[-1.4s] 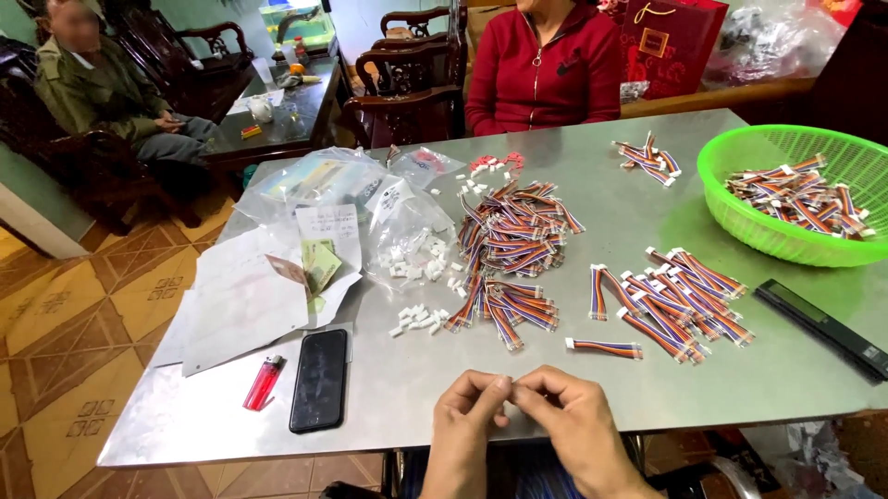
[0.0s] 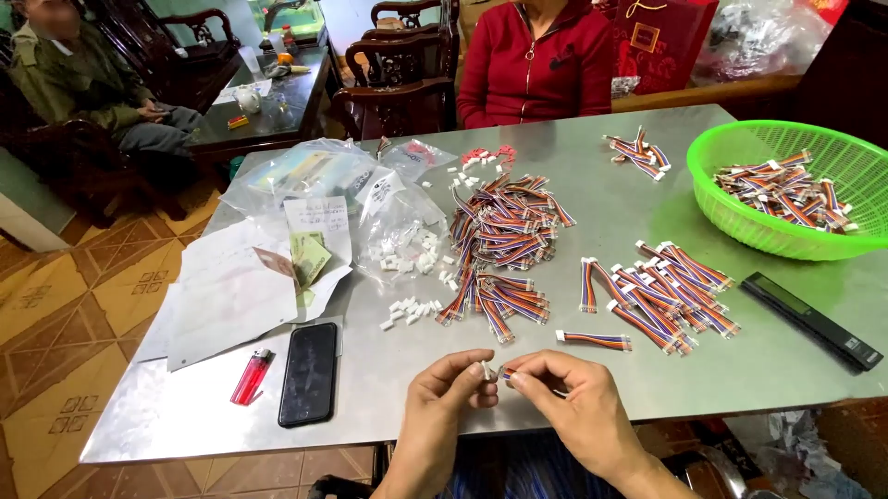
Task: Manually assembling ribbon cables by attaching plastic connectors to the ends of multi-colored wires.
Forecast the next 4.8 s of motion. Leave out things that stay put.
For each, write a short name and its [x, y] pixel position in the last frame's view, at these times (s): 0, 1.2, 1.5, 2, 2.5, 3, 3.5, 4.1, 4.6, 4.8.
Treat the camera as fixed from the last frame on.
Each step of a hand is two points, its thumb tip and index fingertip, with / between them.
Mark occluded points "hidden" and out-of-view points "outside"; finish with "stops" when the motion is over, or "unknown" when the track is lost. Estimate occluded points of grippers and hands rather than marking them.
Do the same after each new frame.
small white plastic connector: [487, 370] [500, 384] [498, 383] [500, 385] [501, 386] [495, 384] [497, 384] hidden hidden hidden
left hand: [482, 368]/[493, 355] [494, 378]/[506, 373] [495, 384]/[504, 373] [499, 385]/[506, 376] [498, 386]/[508, 377] [492, 384]/[502, 378] [491, 377]/[499, 391] [494, 373]/[500, 394] [497, 375]/[495, 399] [499, 383]/[502, 399]
right hand: [512, 378]/[506, 384] [514, 388]/[520, 408] [513, 386]/[513, 401] [507, 386]/[513, 403] [509, 392]/[513, 402] [504, 392]/[500, 400] [504, 392]/[503, 403] [505, 393]/[506, 406] stops

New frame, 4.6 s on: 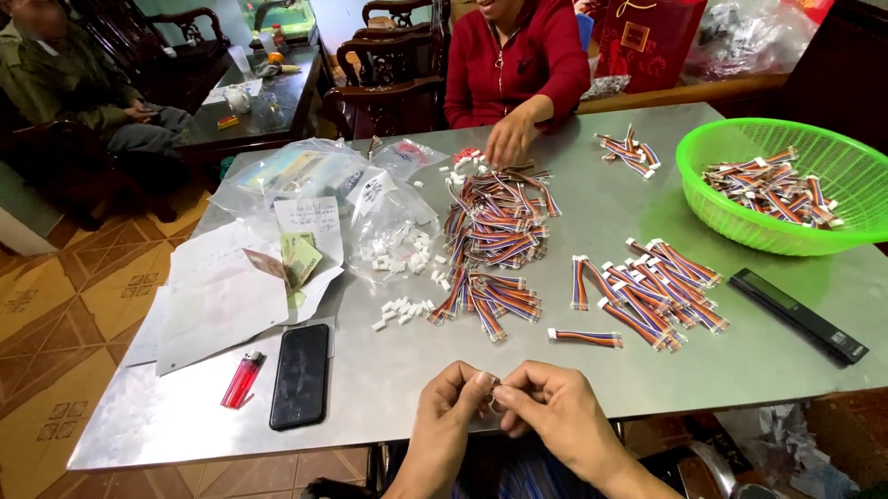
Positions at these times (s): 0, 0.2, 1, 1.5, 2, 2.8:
multi-colored ribbon cable: hidden hidden hidden [521, 311] [515, 347] [505, 381]
left hand: [490, 374]/[488, 399] [492, 382]/[495, 398] [491, 380]/[494, 372] [494, 382]/[497, 375] [507, 376]/[503, 390] [509, 418]/[500, 428]
right hand: [495, 392]/[499, 406] [498, 395]/[502, 407] [529, 312]/[524, 306] [514, 328]/[523, 314] [502, 369]/[511, 383] [495, 387]/[504, 401]

